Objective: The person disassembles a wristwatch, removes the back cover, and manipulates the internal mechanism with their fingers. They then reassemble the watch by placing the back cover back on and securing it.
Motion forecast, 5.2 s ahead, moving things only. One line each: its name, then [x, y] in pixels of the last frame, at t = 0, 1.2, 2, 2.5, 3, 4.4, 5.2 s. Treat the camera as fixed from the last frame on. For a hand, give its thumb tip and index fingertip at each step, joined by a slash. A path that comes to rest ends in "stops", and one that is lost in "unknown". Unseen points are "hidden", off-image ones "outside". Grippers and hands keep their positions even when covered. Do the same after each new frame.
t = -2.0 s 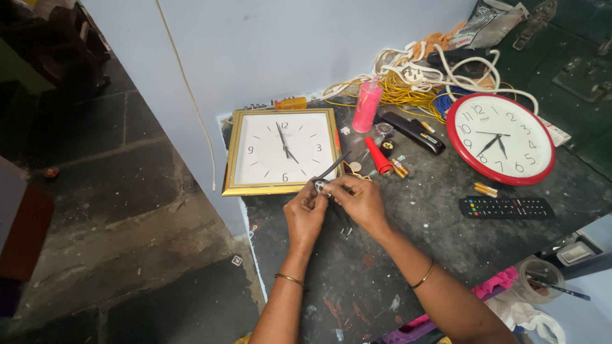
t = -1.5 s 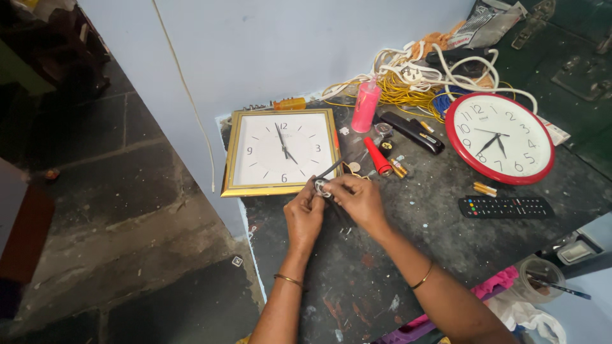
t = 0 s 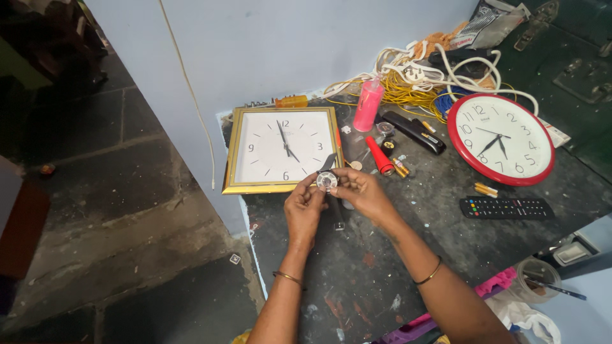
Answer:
wristwatch with black strap: [327, 181] [307, 178] [332, 187] [333, 185] [328, 180] stops
left hand: [322, 188]/[318, 175] [314, 184]/[294, 173] [344, 194]/[324, 183] [342, 194]/[330, 183] [332, 191]/[326, 179] stops
right hand: [333, 191]/[329, 174] [356, 172]/[355, 172] [338, 177]/[335, 180] [341, 176]/[341, 185] [340, 176]/[336, 182] stops

